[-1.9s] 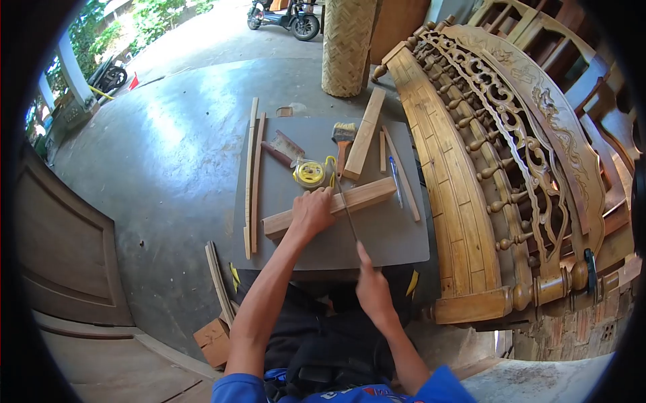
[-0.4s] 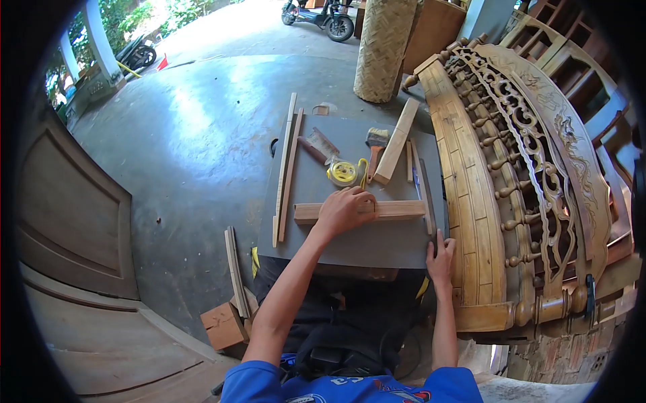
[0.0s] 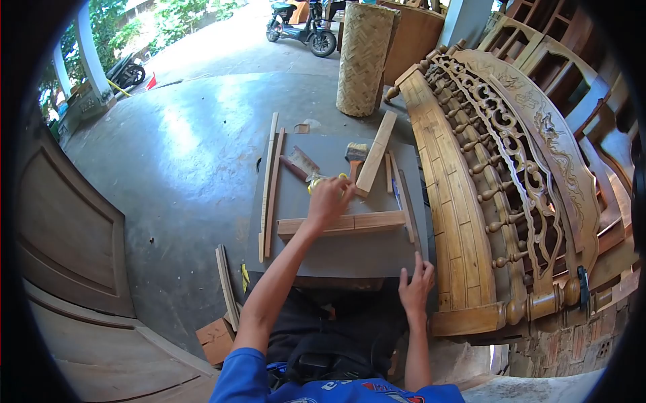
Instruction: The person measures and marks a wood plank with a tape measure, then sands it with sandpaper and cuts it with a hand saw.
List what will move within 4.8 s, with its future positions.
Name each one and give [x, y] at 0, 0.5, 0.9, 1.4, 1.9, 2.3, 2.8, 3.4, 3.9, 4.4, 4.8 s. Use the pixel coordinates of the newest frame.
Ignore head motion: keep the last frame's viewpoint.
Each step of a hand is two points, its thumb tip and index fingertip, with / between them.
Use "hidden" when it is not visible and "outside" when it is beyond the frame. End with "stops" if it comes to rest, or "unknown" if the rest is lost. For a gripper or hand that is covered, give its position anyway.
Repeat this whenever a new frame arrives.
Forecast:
paintbrush with orange-brown handle: [355, 161] [355, 161] [360, 165] [362, 166] [357, 147] [172, 193] [197, 328] stops
left hand: [356, 192]/[350, 186] [353, 181]/[346, 181] [358, 181]/[349, 172] [364, 183]/[348, 172] [358, 155]/[345, 157] [175, 220]/[177, 216] [209, 340]/[204, 340] [243, 343]/[236, 348] [343, 282]/[350, 252] [346, 277]/[361, 247] [344, 276]/[361, 246]
right hand: [403, 271]/[418, 254] [428, 324]/[431, 316] [390, 362]/[392, 359] [375, 368]/[385, 364] [392, 360]/[398, 359] [404, 355]/[407, 354] [408, 355]/[410, 355] [408, 354]/[408, 356] [390, 343]/[393, 339] [389, 360]/[402, 364] [384, 329]/[388, 322]

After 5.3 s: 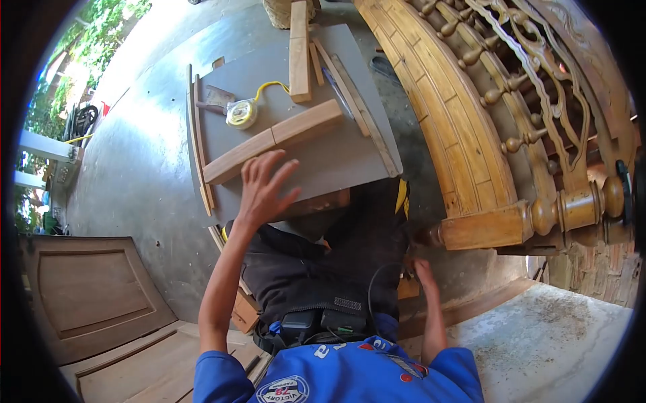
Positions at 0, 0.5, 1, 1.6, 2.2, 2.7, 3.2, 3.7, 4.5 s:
thick reddish-brown wood plank: [273, 139] [272, 147] [264, 152] [266, 151] [270, 148] [270, 149] [251, 158] [191, 148] [213, 121]
yellow-handled paintbrush: hidden [367, 171] [260, 125] [255, 132] [274, 110] [267, 133] [309, 123] [222, 108] [336, 139]
left hand: [295, 191]/[291, 158] [270, 163]/[254, 147] [268, 162]/[253, 148] [268, 164]/[254, 147] [269, 164]/[255, 146] [268, 164]/[255, 146] [217, 195]/[204, 177] [153, 141]/[154, 110] [174, 65]/[201, 57]
right hand: [411, 265]/[406, 258] [412, 147]/[384, 154] [244, 100]/[262, 108] [236, 102]/[259, 114] [257, 116]/[270, 114] [254, 125]/[268, 123] [295, 115]/[303, 111] [205, 98]/[204, 94] [320, 122]/[320, 119]

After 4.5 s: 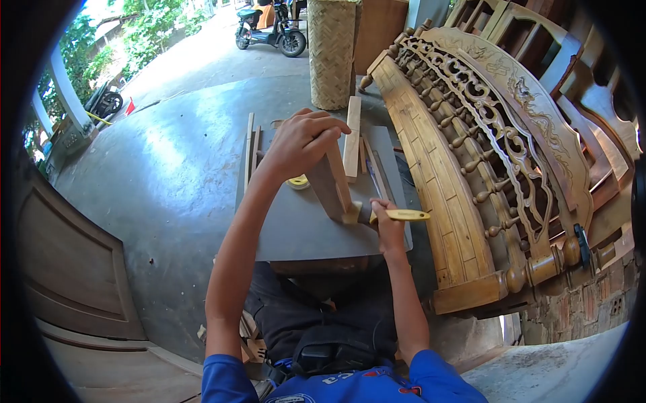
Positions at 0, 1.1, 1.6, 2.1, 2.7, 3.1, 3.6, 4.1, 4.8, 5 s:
thick reddish-brown wood plank: [328, 176] [329, 186] [321, 171] [318, 174] [322, 173] [336, 177] [339, 178] [336, 168] [340, 168] [340, 162]
yellow-handled paintbrush: [382, 215] [386, 210] [376, 219] [381, 208] [372, 227] [418, 107] [359, 84] [390, 94] [366, 206] [362, 221]
left hand: [336, 131]/[342, 133] [344, 152]/[338, 157] [322, 115]/[312, 130] [320, 113]/[308, 132] [333, 114]/[336, 123] [328, 85]/[343, 85] [304, 86]/[334, 84] [337, 103]/[343, 105] [357, 111]/[358, 122] [359, 110]/[359, 121]
right hand: [375, 201]/[372, 198] [383, 203]/[379, 200] [379, 203]/[375, 200] [376, 200]/[371, 196] [365, 210]/[364, 207] [400, 89]/[393, 82] [342, 78]/[341, 89] [365, 98]/[357, 86] [357, 201]/[342, 197] [358, 216]/[344, 215]

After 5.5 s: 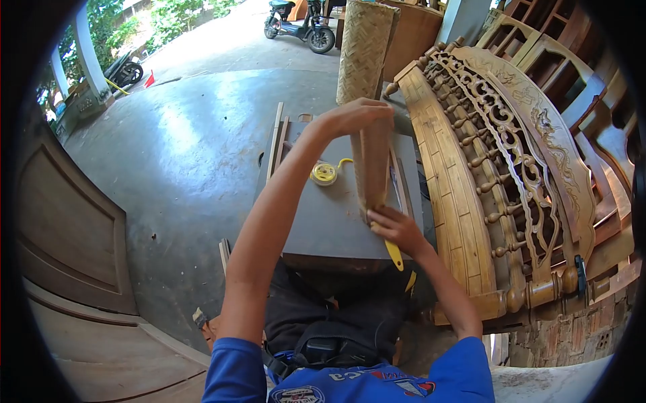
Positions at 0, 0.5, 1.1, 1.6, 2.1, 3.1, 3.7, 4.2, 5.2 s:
thick reddish-brown wood plank: [371, 164] [381, 173] [384, 170] [395, 176] [405, 174] [343, 191] [264, 194] [244, 218] [248, 219]
yellow-handled paintbrush: [385, 236] [408, 186] [405, 209] [441, 179] [431, 208] [442, 263] [410, 203] [321, 230] [347, 199]
left hand: [387, 112]/[392, 127] [405, 101]/[415, 123] [405, 113]/[408, 122] [422, 126]/[425, 123] [432, 126]/[426, 120] [311, 159]/[340, 166] [256, 154]/[271, 166] [254, 192]/[247, 193] [262, 202]/[252, 191]
right hand: [384, 229]/[379, 227] [399, 186]/[394, 184] [399, 207]/[393, 202] [423, 176]/[416, 169] [424, 205]/[419, 199] [444, 255]/[446, 251] [398, 200]/[401, 195] [314, 233]/[310, 226] [339, 215]/[332, 211]

